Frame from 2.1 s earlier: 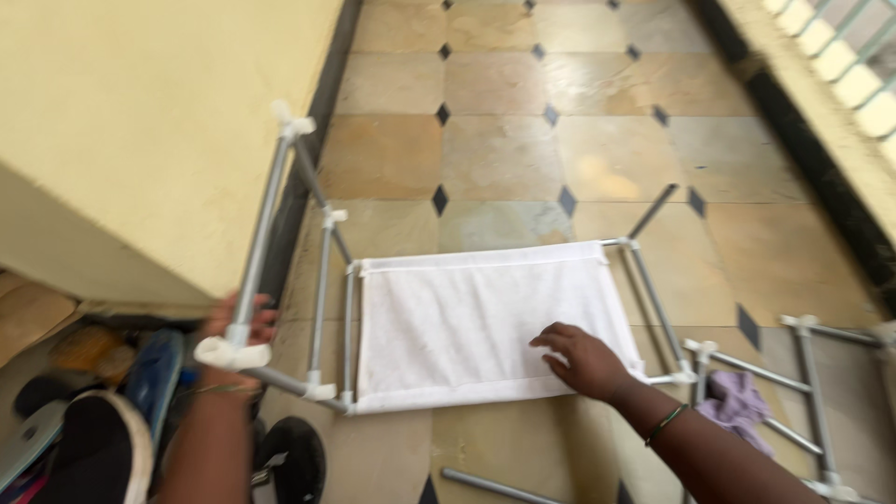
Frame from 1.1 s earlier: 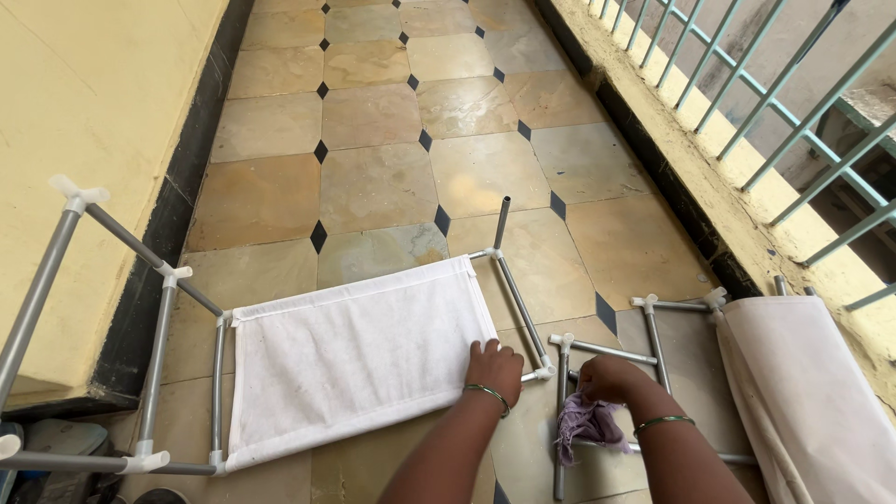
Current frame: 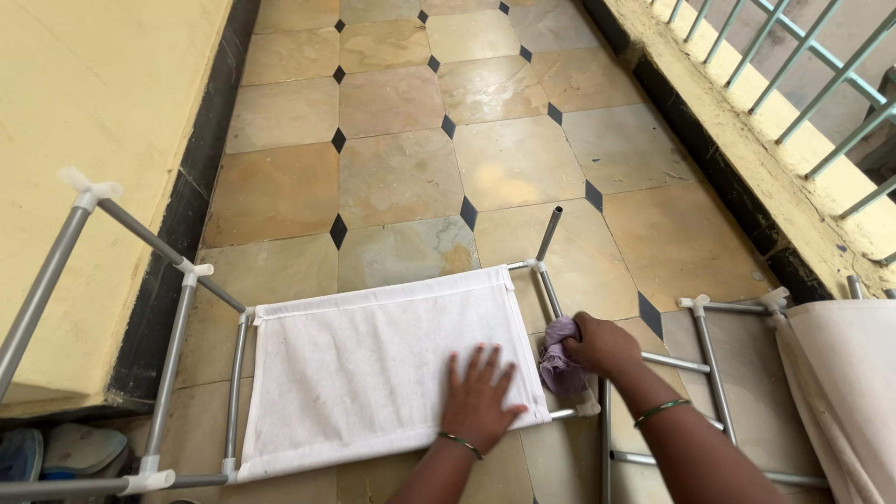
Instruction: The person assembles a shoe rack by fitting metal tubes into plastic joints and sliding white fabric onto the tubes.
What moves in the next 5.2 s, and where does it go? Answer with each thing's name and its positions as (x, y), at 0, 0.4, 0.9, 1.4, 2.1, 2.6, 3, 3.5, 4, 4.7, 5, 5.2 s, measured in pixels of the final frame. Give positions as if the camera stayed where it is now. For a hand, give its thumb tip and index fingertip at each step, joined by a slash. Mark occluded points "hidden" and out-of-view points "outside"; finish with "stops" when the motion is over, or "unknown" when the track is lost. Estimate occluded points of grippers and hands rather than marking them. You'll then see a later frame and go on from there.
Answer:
tube rack frame with white fabric shelf: (388, 367) (388, 367) (388, 367) (388, 367) (388, 367) (388, 367) (388, 367) (379, 380) (384, 377) (374, 419) (382, 411) (382, 400)
purple cloth: (560, 356) (540, 314) (548, 346) (522, 277) (518, 280) (550, 355) (524, 325) (402, 301) (368, 295) (367, 359) (369, 363) (378, 366)
left hand: (529, 408)/(512, 363) (516, 406)/(500, 366) (517, 412)/(501, 369) (513, 408)/(498, 367) (508, 408)/(496, 367) (511, 410)/(495, 367) (315, 373)/(275, 351) (256, 404)/(242, 389) (243, 401)/(233, 380) (208, 346)/(168, 323) (203, 354)/(181, 328) (206, 355)/(196, 340)
right hand: (568, 343)/(578, 325) (547, 307)/(563, 305) (560, 339)/(574, 333) (539, 269)/(546, 269) (536, 278)/(547, 279) (569, 359)/(583, 352) (548, 318)/(553, 294) (426, 287)/(422, 274) (396, 298)/(389, 271) (393, 346)/(380, 317) (398, 347)/(387, 320) (402, 348)/(397, 323)

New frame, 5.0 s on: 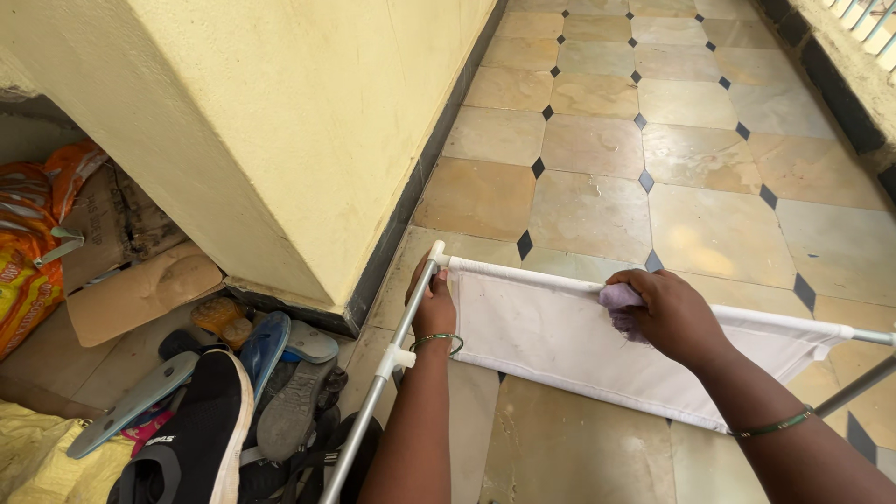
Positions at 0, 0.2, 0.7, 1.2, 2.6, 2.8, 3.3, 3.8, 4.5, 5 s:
tube rack frame with white fabric shelf: (616, 350) (612, 343) (621, 343) (631, 345) (583, 327) (571, 352) (575, 358) (566, 344) (581, 337) (569, 332)
purple cloth: (622, 305) (620, 305) (451, 272) (444, 275) (726, 291) (647, 323) (586, 400) (582, 406) (439, 362) (545, 379)
left hand: (444, 272)/(435, 247) (443, 274)/(439, 261) (451, 278)/(445, 262) (451, 282)/(448, 269) (441, 246)/(439, 242) (441, 270)/(439, 267) (483, 304)/(473, 275) (458, 398)/(457, 400) (449, 370)/(438, 355) (444, 366)/(426, 353)
right hand: (615, 316)/(611, 291) (620, 317)/(619, 296) (491, 278)/(500, 256) (483, 299)/(485, 271) (741, 316)/(754, 289) (657, 352)/(660, 335) (592, 451)/(581, 413) (588, 426)/(589, 398) (470, 371)/(464, 359) (556, 396)/(551, 375)

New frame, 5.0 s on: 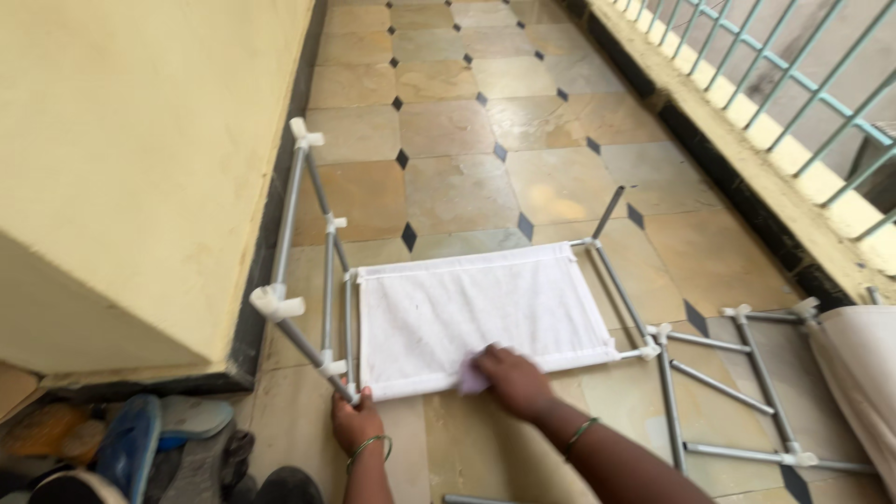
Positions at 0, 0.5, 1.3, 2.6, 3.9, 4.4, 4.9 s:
purple cloth: (473, 378) (673, 334) (802, 334) stops
short grey metal tube: (721, 386) (721, 386) (721, 386) (720, 321) (668, 340) stops
left hand: (366, 388)/(344, 381) (362, 391)/(313, 392) (571, 385)/(585, 359) (562, 401)/(586, 359) (567, 401)/(589, 358) (565, 402)/(589, 358) (675, 358)/(672, 325)
right hand: (483, 382)/(474, 364) (671, 335)/(653, 326) (662, 369)/(667, 370) (713, 343)/(713, 342) (654, 358)/(650, 349) (650, 359)/(652, 352) (643, 362)/(644, 356)

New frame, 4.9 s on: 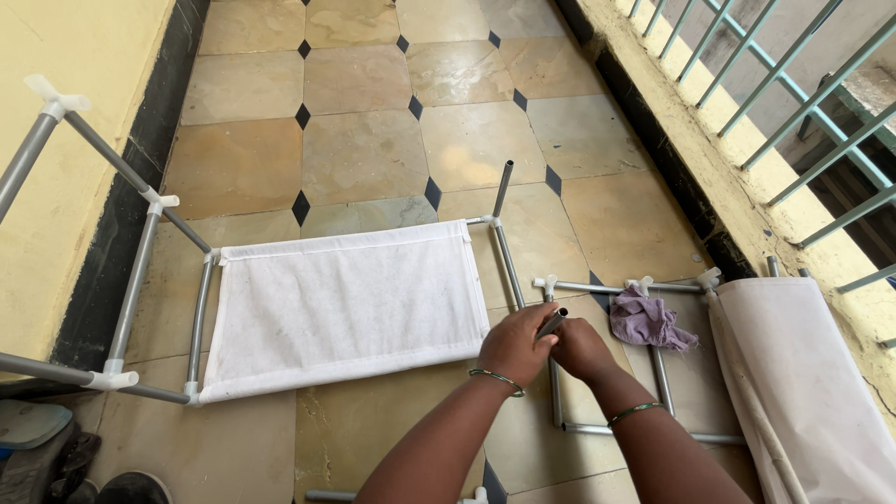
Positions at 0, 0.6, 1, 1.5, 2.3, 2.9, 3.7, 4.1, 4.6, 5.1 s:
purple cloth: (647, 321) (647, 321) (678, 330) (611, 311) (543, 364) (538, 349) (532, 360) (540, 346) (544, 338) (547, 334)
short grey metal tube: (552, 323) (550, 319) (544, 315) (535, 310) hidden hidden hidden hidden hidden hidden
left hand: (555, 339)/(555, 305) (548, 340)/(544, 307) (553, 303)/(548, 297) (549, 306)/(549, 305) (549, 312)/(531, 301) (546, 311)/(517, 288) (545, 309)/(520, 287) (546, 308)/(519, 287) (547, 304)/(522, 284) (537, 306)/(516, 286)
right hand: (540, 339)/(542, 333) (541, 335)/(541, 328) (618, 309)/(627, 292) (608, 302)/(618, 290) (542, 333)/(534, 329) (535, 330)/(528, 323) (531, 326)/(524, 322) (538, 319)/(532, 310) (537, 318)/(528, 309) (526, 319)/(520, 308)

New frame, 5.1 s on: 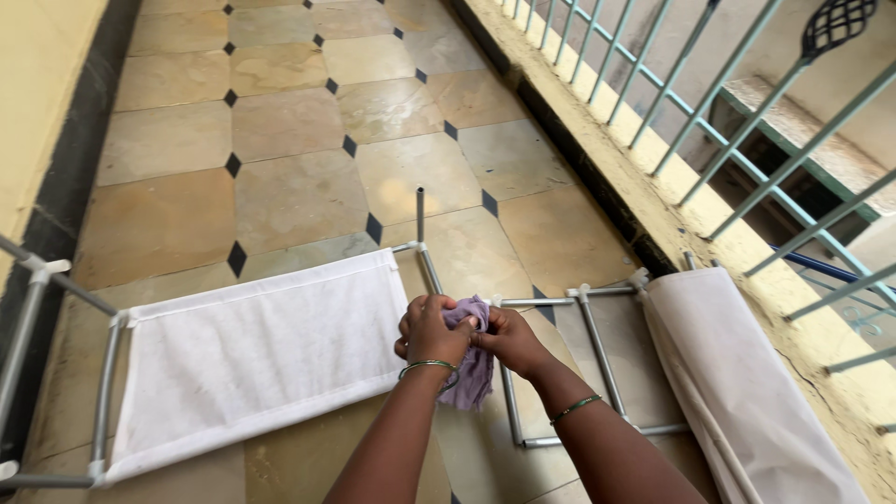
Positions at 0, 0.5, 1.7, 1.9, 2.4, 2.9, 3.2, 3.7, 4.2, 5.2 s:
purple cloth: (470, 356) (532, 327) (568, 379) stops
short grey metal tube: hidden (473, 341) (469, 353) (469, 353) (472, 347) (472, 347) (472, 347) (472, 347) (485, 326) (473, 333)
grey tube with white joint: hidden hidden outside outside (315, 449) stops
white three-way plastic joint: hidden hidden hidden outside outside (397, 425) (404, 431) (502, 295) (500, 298) (482, 316)
white plastic corner joint: hidden hidden hidden outside outside (361, 453) (366, 430) stops
left hand: (475, 326)/(455, 308) (476, 325)/(457, 315) outside (405, 493)/(418, 478) outside (365, 454)/(359, 418) (380, 458)/(375, 419) (424, 385)/(414, 362) (500, 322)/(491, 311) (499, 325)/(485, 317)
right hand: (469, 339)/(463, 329) (549, 310)/(546, 301) (470, 347)/(475, 342) (471, 347)/(478, 334) outside (440, 407)/(436, 408) (406, 441)/(406, 423) (513, 297)/(493, 282) (503, 310)/(496, 286) (493, 320)/(479, 306)

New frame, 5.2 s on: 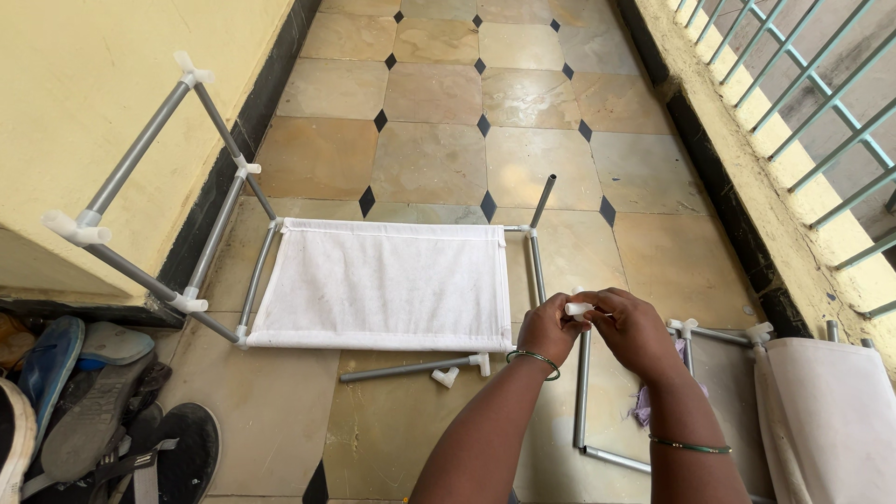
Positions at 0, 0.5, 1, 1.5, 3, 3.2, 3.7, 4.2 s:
left hand: (589, 324)/(576, 313) (582, 317)/(579, 296) (577, 295)/(567, 308) (575, 289)/(572, 306) (571, 315)/(570, 300) (572, 320)/(571, 305) (579, 326)/(574, 308) (569, 313)/(571, 302)

